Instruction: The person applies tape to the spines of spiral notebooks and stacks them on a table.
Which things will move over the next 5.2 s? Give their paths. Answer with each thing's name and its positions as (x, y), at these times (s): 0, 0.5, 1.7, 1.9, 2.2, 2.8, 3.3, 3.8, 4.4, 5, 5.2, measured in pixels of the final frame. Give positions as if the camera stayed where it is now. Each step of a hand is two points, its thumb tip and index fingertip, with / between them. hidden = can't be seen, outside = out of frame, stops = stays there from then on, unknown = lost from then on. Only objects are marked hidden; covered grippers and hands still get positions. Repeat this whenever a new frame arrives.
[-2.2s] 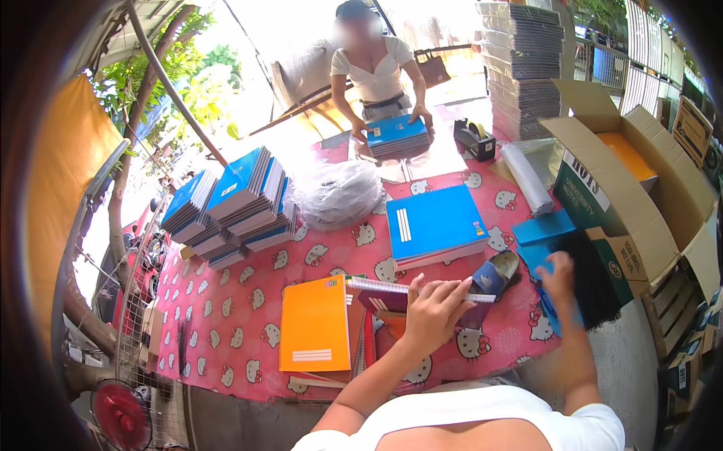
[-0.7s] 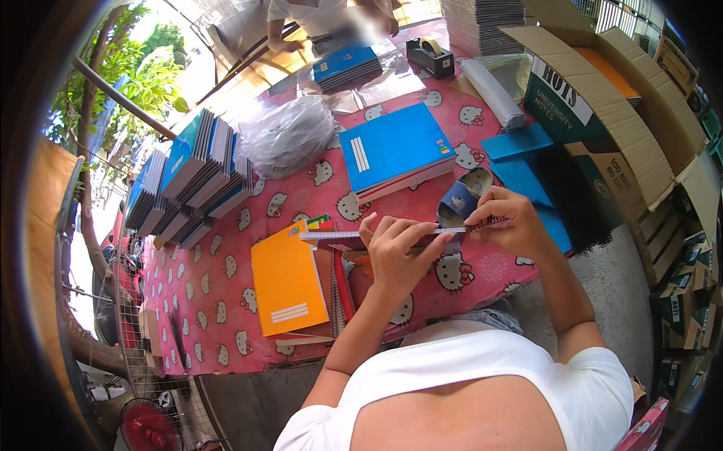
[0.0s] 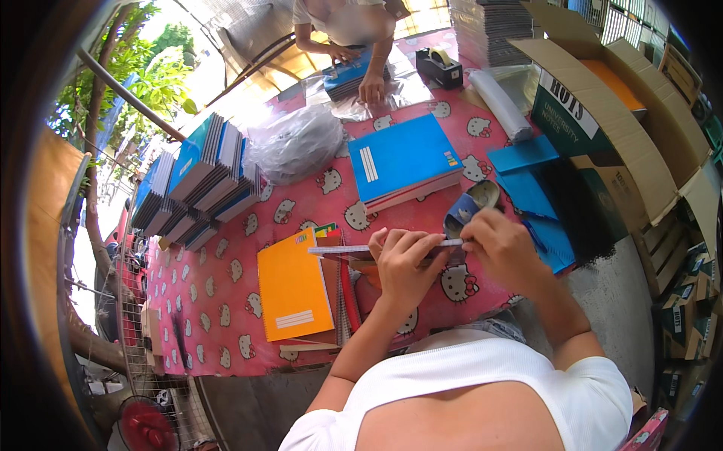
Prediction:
purple spiral notebook: (378, 250) (384, 253) (391, 249) (390, 248) (392, 245) (405, 249) (406, 246) (401, 249) (313, 270) (368, 256) (369, 256)
blue slipper: (470, 206) (472, 210) (508, 205) (519, 200) (458, 209) (430, 202) (388, 205) (357, 203) (443, 206) stops
blue-handled pliers: hidden hidden hidden hidden hidden hidden hidden hidden hidden (451, 300) (436, 310)
black spiral coil: (468, 241) (500, 244) (500, 244) (500, 244) (500, 244) (500, 244) (500, 244) (500, 244) (324, 261) (419, 254) (417, 256)
left hand: (445, 251)/(439, 237) (443, 257)/(432, 239) (439, 248)/(423, 244) (439, 248)/(423, 245) (438, 246)/(420, 243) (395, 247)/(373, 240) (366, 246)/(342, 236) (338, 248)/(318, 234) (259, 335)/(236, 310) (410, 296)/(400, 291) (405, 296)/(400, 291)
right hand: (466, 246)/(469, 234) (501, 220)/(492, 193) (495, 211)/(495, 194) (483, 224)/(476, 201) (472, 222)/(459, 195) (439, 223)/(416, 197) (410, 222)/(386, 199) (375, 219)/(358, 201) (507, 228)/(520, 198) (447, 315)/(446, 287) (434, 317)/(433, 290)

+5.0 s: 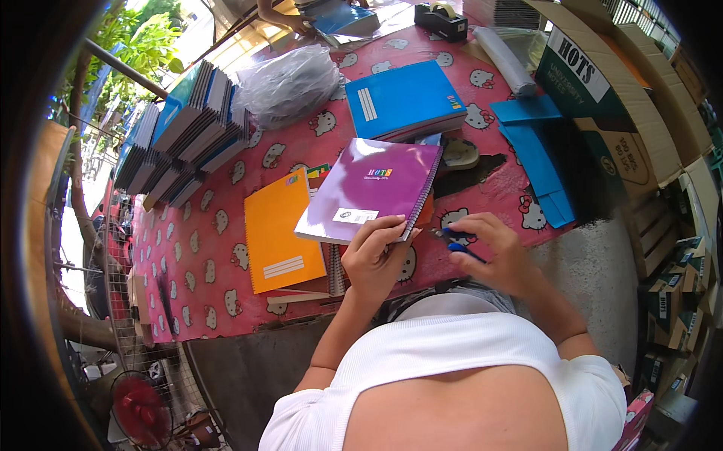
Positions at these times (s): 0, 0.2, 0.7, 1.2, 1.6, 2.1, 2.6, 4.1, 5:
purple spiral notebook: (371, 189) (374, 187) (295, 165) (209, 299) (300, 227) (280, 239) (269, 262) (248, 331) (262, 330)
stack of assorted spiral notebooks with orange cover: (285, 235) (285, 235) (285, 235) (285, 235) (285, 235) (301, 237) (295, 241) (306, 287) (311, 297)
blue-handled pliers: (458, 241) (441, 251) (489, 216) (510, 216) stops
orange wooden notebook holder: (425, 211) (425, 211) (425, 211) (406, 211) (446, 187) stops
black spiral coil: (424, 192) (422, 193) (273, 130) (281, 277) (342, 217) (357, 221) (376, 245) hidden hidden
left hand: (414, 234)/(405, 228) (409, 235)/(405, 228) (207, 199)/(202, 209) (245, 171)/(237, 184) (286, 195)/(252, 187) (266, 203)/(274, 205) (283, 221)/(276, 192) (282, 288)/(291, 184) (280, 285)/(291, 224)
right hand: (454, 257)/(455, 226) (441, 259)/(441, 228) (486, 227)/(492, 203) (425, 205)/(413, 178) (386, 235)/(395, 197) (320, 218)/(345, 204) (346, 236)/(369, 213) (339, 339)/(428, 313) (356, 336)/(418, 320)

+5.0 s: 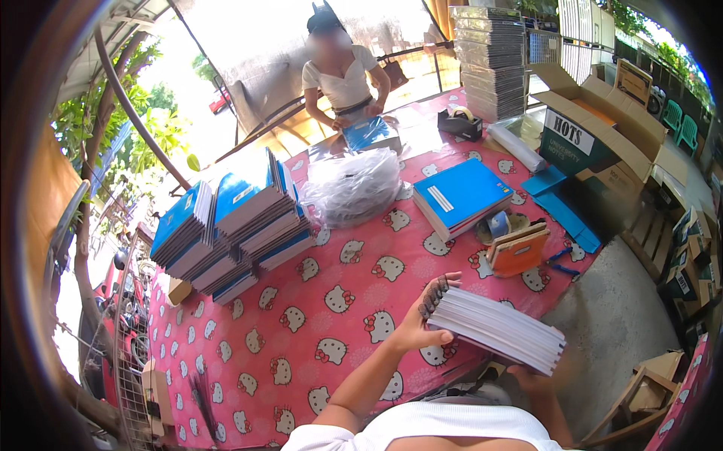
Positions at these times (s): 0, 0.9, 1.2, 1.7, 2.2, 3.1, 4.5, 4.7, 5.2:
purple spiral notebook: (488, 352) (483, 341) (487, 343) (484, 350) (389, 319) stops
stack of assorted spiral notebooks with orange cover: (495, 327) (484, 310) (492, 314) (495, 324) (389, 321) (377, 335) stops
orange wooden notebook holder: (519, 250) (519, 250) (519, 250) (519, 250) (519, 250) (505, 266) stops
light blue notebook: (462, 192) (462, 192) (462, 192) (462, 192) (462, 192) (462, 192) (479, 215) (495, 245) (492, 254)
left hand: (457, 332)/(452, 280) (462, 291)/(458, 277) (461, 290)/(455, 272) (454, 345)/(456, 317) (360, 308)/(360, 307) (432, 254)/(398, 241) (463, 238)/(438, 231) (468, 256)/(449, 244) (531, 248)/(524, 219)
right hand: (506, 370)/(551, 331) (501, 397)/(506, 290) (523, 388)/(534, 299) (495, 368)/(509, 343) (413, 319)/(428, 299) (516, 259)/(511, 243) (526, 214)/(526, 206) (525, 248)/(520, 240) (539, 233)/(539, 228)

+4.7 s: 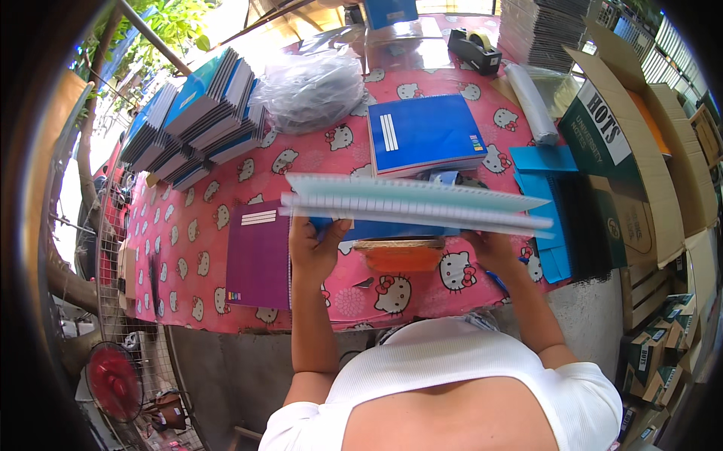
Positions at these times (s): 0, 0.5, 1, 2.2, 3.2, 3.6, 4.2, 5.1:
blue slipper: (452, 179) (452, 179) (452, 179) (452, 179) (447, 188) (456, 171) (461, 205) (393, 188)
light blue notebook: (416, 214) (381, 231) (383, 228) (378, 233) (386, 233) (384, 232) (387, 228) (412, 224)
black spiral coil: hidden hidden hidden (488, 243) (504, 241) stops
left hand: (346, 222)/(326, 200) (445, 246)/(449, 206) (451, 231)/(448, 222) (449, 245)/(446, 230) (450, 246)/(439, 234) (446, 243)/(434, 231) (427, 238)/(409, 221) (370, 222)/(332, 205)
right hand: (465, 232)/(462, 220) (501, 221)/(502, 215) (546, 195)/(547, 184) (473, 247)/(477, 226) (461, 214)/(468, 186) (473, 198)/(474, 174) (474, 221)/(463, 193) (416, 199)/(398, 172)

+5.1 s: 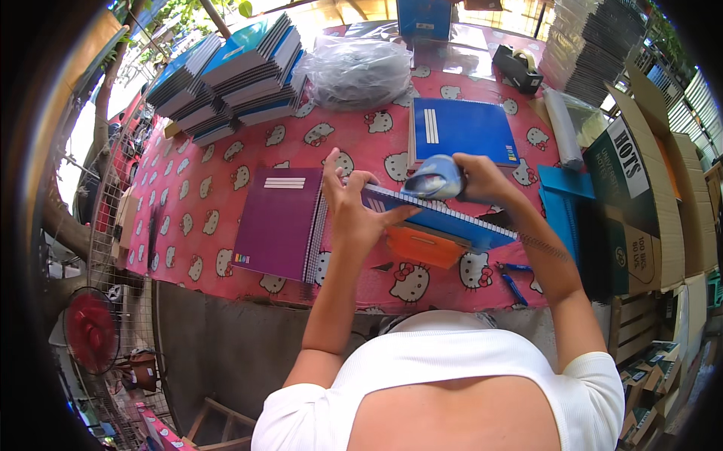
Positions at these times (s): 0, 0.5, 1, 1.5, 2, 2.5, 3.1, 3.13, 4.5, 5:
blue slipper: (436, 179) (435, 153) (457, 191) (472, 201) stops
blue-handled pliers: (512, 280) (512, 280) (512, 280) (508, 282) (490, 291) (510, 254) (506, 286) stops
light blue notebook: (441, 220) (440, 226) (442, 225) (422, 194) (412, 225) (378, 184) (276, 222) stops
dark blue notebook: (463, 132) (463, 132) (463, 132) (463, 132) (463, 132) (463, 132) (463, 132) (463, 132) (466, 131) (459, 214)
black spiral coil: (474, 222) (474, 222) (474, 222) (481, 200) (470, 236) (354, 131) (313, 227) (313, 227) hidden hidden
left hand: (408, 208)/(374, 183) (380, 202)/(359, 182) (371, 197)/(362, 179) (428, 280)/(426, 277) (446, 271)/(441, 265) (275, 187)/(263, 199) (222, 246)/(223, 246) (223, 246)/(225, 246) (410, 184)/(381, 162) (386, 199)/(382, 179)
right hand: (452, 195)/(440, 166) (438, 192)/(419, 164) (474, 203)/(477, 185) (499, 289)/(516, 265) (466, 301)/(475, 274) (486, 265)/(491, 248) (524, 160)/(528, 160) (522, 154)/(526, 158) (528, 158)/(536, 152) (479, 246)/(487, 237)

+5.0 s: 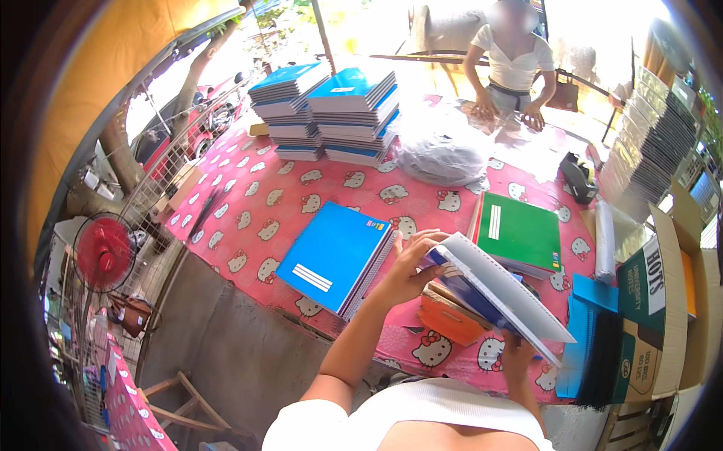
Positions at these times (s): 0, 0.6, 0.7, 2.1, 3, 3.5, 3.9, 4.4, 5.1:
dark blue notebook: (497, 299) (470, 298) (472, 297) (455, 291) (455, 294) (457, 291) (456, 290) (454, 292) (450, 294)
left hand: (441, 269)/(444, 251) (437, 284)/(411, 248) (447, 285)/(412, 241) (523, 329)/(521, 321) (527, 328)/(521, 323) (528, 329)/(526, 326) (527, 325)/(525, 323) (521, 322)/(526, 319) (513, 325)/(526, 321)
right hand: (503, 332)/(513, 326) (492, 329)/(504, 315) (491, 331)/(502, 317) (532, 324)/(537, 317) (534, 337)/(537, 330) (537, 332)/(540, 325) (534, 332)/(539, 322) (535, 330)/(541, 314) (532, 329)/(536, 322)

